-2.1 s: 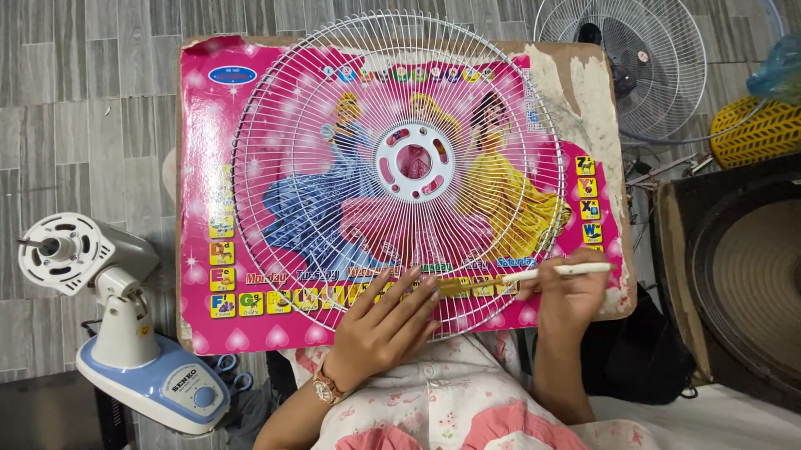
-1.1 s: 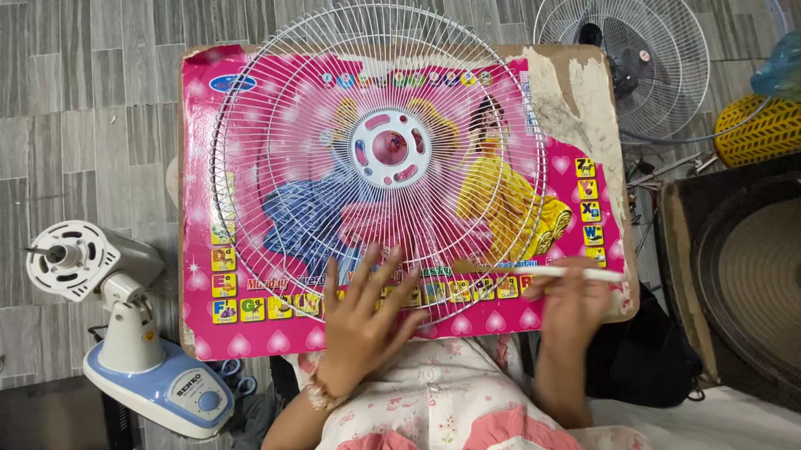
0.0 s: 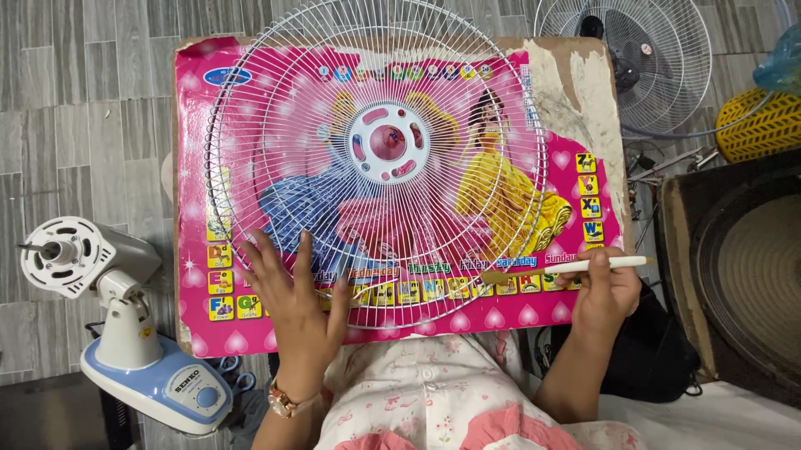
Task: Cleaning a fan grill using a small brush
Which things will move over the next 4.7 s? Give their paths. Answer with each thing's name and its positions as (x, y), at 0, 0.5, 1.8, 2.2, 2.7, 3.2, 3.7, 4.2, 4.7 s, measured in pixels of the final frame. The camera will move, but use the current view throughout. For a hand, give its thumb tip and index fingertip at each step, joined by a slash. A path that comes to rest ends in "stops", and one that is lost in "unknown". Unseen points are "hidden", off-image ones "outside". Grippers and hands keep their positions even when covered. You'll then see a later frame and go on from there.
white wire fan grill: (388, 143) (404, 152) stops
small white-handled brush: (561, 267) (634, 277) (552, 268) (518, 273) (533, 260) (518, 264) stops
left hand: (343, 277)/(306, 233) (346, 294)/(370, 254) (420, 301)/(426, 268) (412, 302)/(420, 276) stops
right hand: (601, 255)/(589, 258) (680, 274)/(663, 273) (580, 263)/(574, 262) (553, 265)/(550, 266) (558, 252)/(552, 252) stops

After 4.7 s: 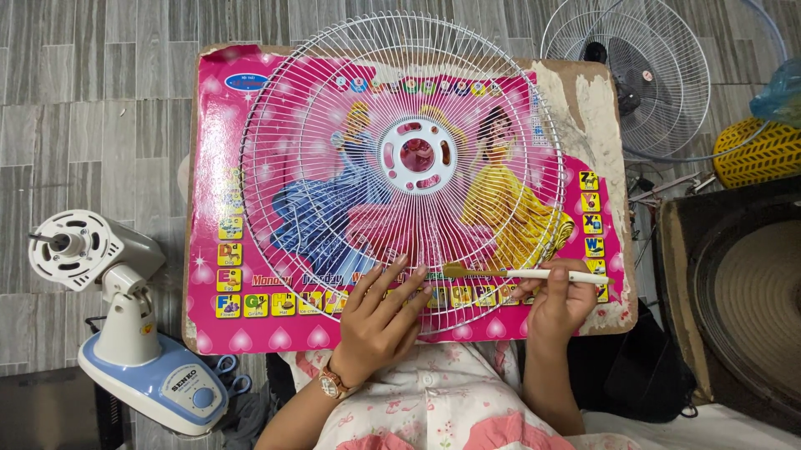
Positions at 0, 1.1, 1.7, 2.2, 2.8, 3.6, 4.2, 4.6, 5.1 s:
white wire fan grill: (417, 156) (416, 155) (416, 157) (416, 155) (416, 155) (407, 146) stops
small white-handled brush: (526, 274) (520, 295) (561, 280) (504, 307) (493, 309) (572, 276) (505, 288) (549, 259) (546, 275)
left hand: (422, 310)/(429, 287) (418, 313)/(427, 290) (419, 312)/(428, 290) (420, 313)/(429, 290) (422, 315)/(428, 289) (353, 280)/(338, 239) (414, 299)/(411, 265) (404, 298)/(400, 271) (428, 310)/(397, 267)
right hand: (561, 267)/(551, 268) (565, 282)/(559, 279) (593, 276)/(584, 278) (542, 292)/(539, 289) (525, 294)/(520, 292) (600, 279)/(593, 272) (528, 296)/(535, 293) (556, 279)/(572, 277) (589, 279)/(576, 276)

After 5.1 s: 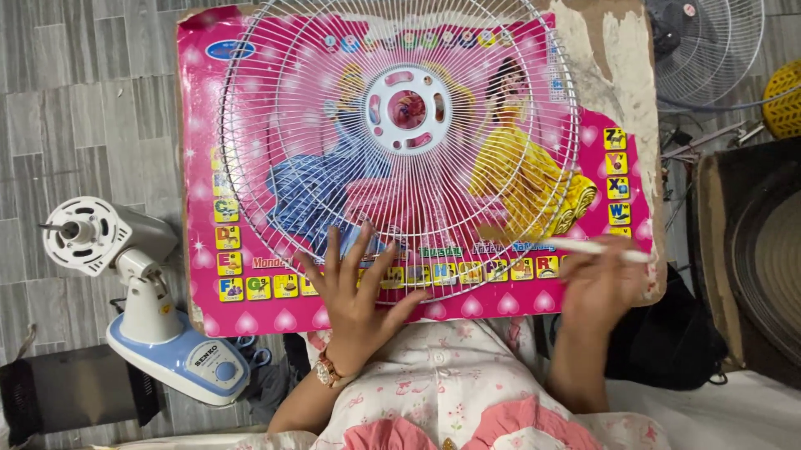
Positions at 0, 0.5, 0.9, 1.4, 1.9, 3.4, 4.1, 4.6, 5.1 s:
white wire fan grill: (407, 110) (409, 110) (410, 106) (411, 111) (427, 127) stops
small white-handled brush: (563, 245) (537, 261) (620, 250) (581, 239) (649, 298) (523, 273) (568, 252) (553, 266) (547, 266)
left hand: (431, 288)/(397, 245) (436, 294)/(403, 248) (408, 294)/(352, 255) (414, 302)/(343, 244) (408, 314)/(346, 247) (400, 275)/(408, 261) (404, 278)/(412, 264) (406, 278)/(414, 264) (446, 303)/(450, 300)
right hand: (611, 250)/(596, 246) (586, 247)/(574, 246) (656, 212)/(624, 229) (588, 191)/(567, 195) (727, 270)/(655, 274) (588, 264)/(566, 262) (627, 252)/(596, 252) (604, 260)/(576, 263) (586, 251)/(581, 251)

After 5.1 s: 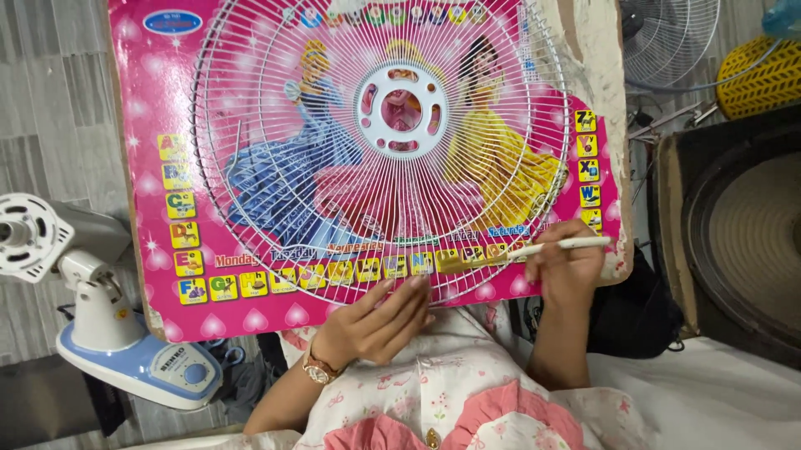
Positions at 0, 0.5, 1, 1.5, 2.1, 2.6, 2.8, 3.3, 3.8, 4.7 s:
small white-handled brush: (526, 251) (576, 225) (587, 219) (580, 214) (576, 214) (511, 251) (562, 216) (478, 297) (526, 273) (626, 239)
left hand: (427, 299)/(432, 295) (431, 304)/(433, 286) (431, 302)/(434, 287) (430, 303)/(432, 287) (431, 303)/(433, 287) (432, 296)/(430, 292) (432, 297)/(430, 292) (429, 295)/(426, 294) (430, 297)/(429, 292) (441, 296)/(412, 221)
right hand: (564, 236)/(558, 235) (616, 208)/(593, 216) (626, 205)/(607, 209) (629, 204)/(601, 210) (621, 203)/(599, 210) (544, 249)/(545, 244) (598, 237)/(589, 239) (505, 312)/(505, 319) (527, 296)/(523, 293) (673, 232)/(648, 232)

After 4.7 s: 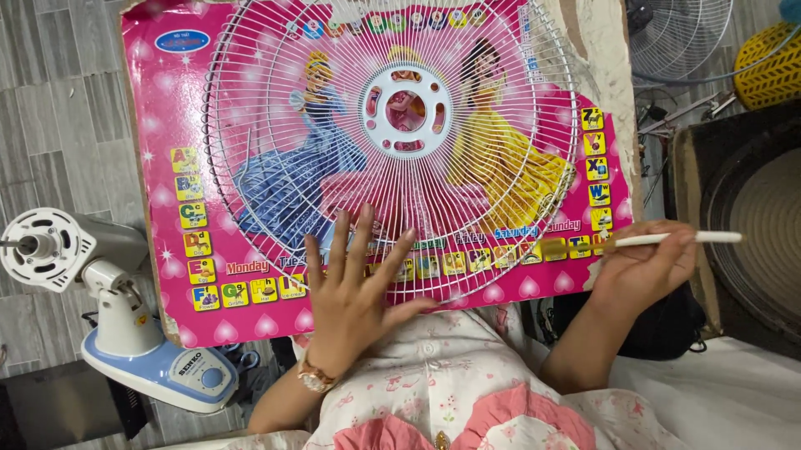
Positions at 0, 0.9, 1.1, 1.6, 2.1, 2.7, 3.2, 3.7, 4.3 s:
white wire fan grill: (405, 111) (366, 112) (361, 112) (374, 120) stops
small white-handled brush: (638, 241) (569, 228) (510, 253) (546, 238) (553, 225) (561, 214) (513, 233) (508, 256) (548, 241)
left hand: (443, 303)/(411, 229) (444, 293)/(404, 224) (448, 293)/(390, 216) (455, 302)/(402, 226) stops
right hand: (688, 234)/(662, 235) (586, 217)/(578, 219) (547, 232)/(536, 233) (575, 228)/(561, 228) (580, 216)/(569, 219) (581, 206)/(568, 207) (536, 225)/(531, 221) (541, 237)/(533, 235) (585, 223)/(575, 224)

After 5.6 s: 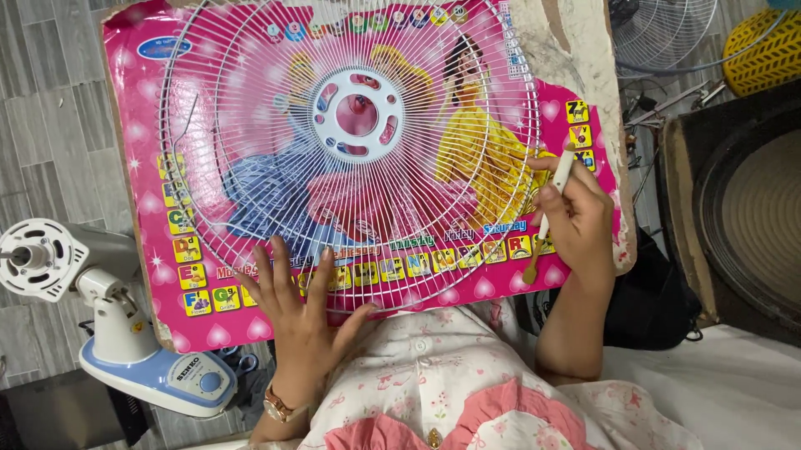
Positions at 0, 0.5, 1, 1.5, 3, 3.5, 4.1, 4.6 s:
white wire fan grill: (357, 115) (391, 113) stops
small white-handled brush: (549, 215) (572, 253) (527, 258) (518, 261) (520, 252) (577, 222) (543, 227) (492, 230)
left hand: (379, 305)/(330, 250) (357, 289)/(324, 224) (446, 291)/(423, 233) (446, 299)/(426, 235) (446, 297)/(411, 232) stops
right hand: (542, 187)/(536, 199) (571, 230)/(553, 228) (559, 239)/(544, 244) (542, 244)/(529, 250) (546, 231)/(575, 231) (594, 212)/(613, 221) (545, 235)/(534, 251) (498, 237)/(509, 246)

